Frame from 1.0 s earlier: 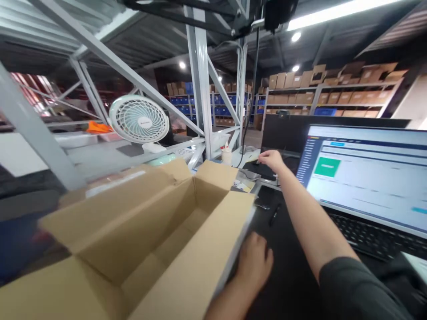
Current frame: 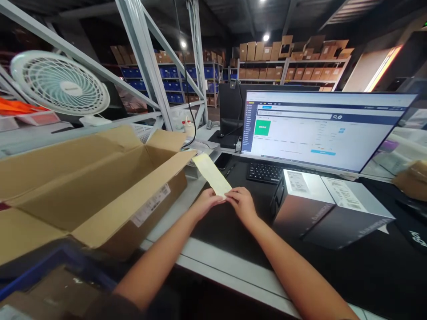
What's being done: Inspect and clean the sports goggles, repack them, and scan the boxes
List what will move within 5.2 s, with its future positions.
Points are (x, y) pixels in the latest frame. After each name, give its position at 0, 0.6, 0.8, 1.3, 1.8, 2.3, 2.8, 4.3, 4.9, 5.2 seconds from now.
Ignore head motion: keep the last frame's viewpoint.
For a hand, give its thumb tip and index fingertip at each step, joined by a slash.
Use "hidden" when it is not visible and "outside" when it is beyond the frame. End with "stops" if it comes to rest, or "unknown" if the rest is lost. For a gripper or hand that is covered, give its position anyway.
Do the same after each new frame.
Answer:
yellow sticker sheet: (212, 174) (221, 186) (221, 187) (231, 194) (228, 207) (238, 212) (236, 207) (232, 206) stops
left hand: (226, 197)/(227, 190) (221, 195)/(225, 192) (222, 196)/(226, 195) (230, 211)/(232, 200) (229, 189)/(227, 185) (231, 198)/(227, 204) (230, 184)/(226, 198) (228, 186)/(230, 199) (231, 189)/(232, 200) (232, 189)/(231, 202)
right hand: (227, 197)/(223, 195) (221, 205)/(217, 206) (221, 207)/(216, 208) (243, 188)/(241, 183) (235, 189)/(228, 186) (233, 187)/(230, 191) (239, 186)/(236, 192) (313, 171)/(314, 176) (312, 179)/(311, 184) (313, 182)/(312, 185)

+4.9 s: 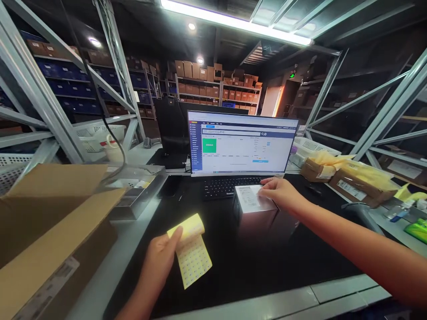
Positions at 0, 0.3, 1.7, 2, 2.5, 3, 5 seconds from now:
yellow sticker sheet: (191, 251) (191, 251) (186, 260) (192, 257) (193, 249) (194, 250) (186, 188)
left hand: (185, 227)/(189, 238) (186, 227)/(189, 241) (188, 231)/(187, 251) (191, 232)/(188, 250) (182, 228)/(184, 236) (181, 228)/(181, 235) (174, 192)/(173, 187)
right hand: (259, 192)/(260, 197) (260, 194)/(260, 197) (192, 234)/(195, 240) (196, 248)/(200, 252) (289, 187)/(291, 192) (290, 193)/(291, 196) (298, 216)/(294, 214)

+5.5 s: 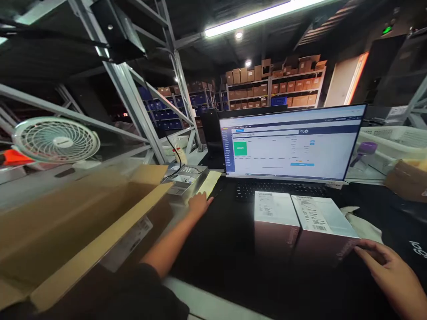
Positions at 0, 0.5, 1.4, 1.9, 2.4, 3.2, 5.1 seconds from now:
yellow sticker sheet: (209, 184) (195, 186) hidden hidden hidden (195, 200) hidden
black smartphone: (218, 188) (218, 188) (209, 173) (201, 176) (204, 182) (208, 187) hidden

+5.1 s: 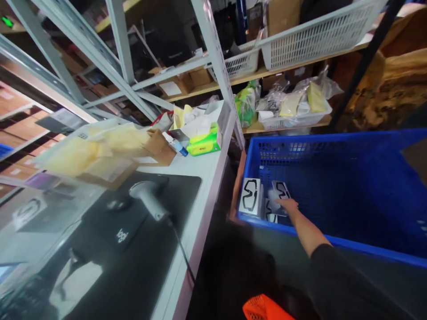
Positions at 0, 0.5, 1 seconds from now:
sports goggles box: (280, 196) (271, 203) (236, 186)
right hand: (281, 196)/(286, 196) (260, 205)/(263, 205) (262, 215)/(253, 186)

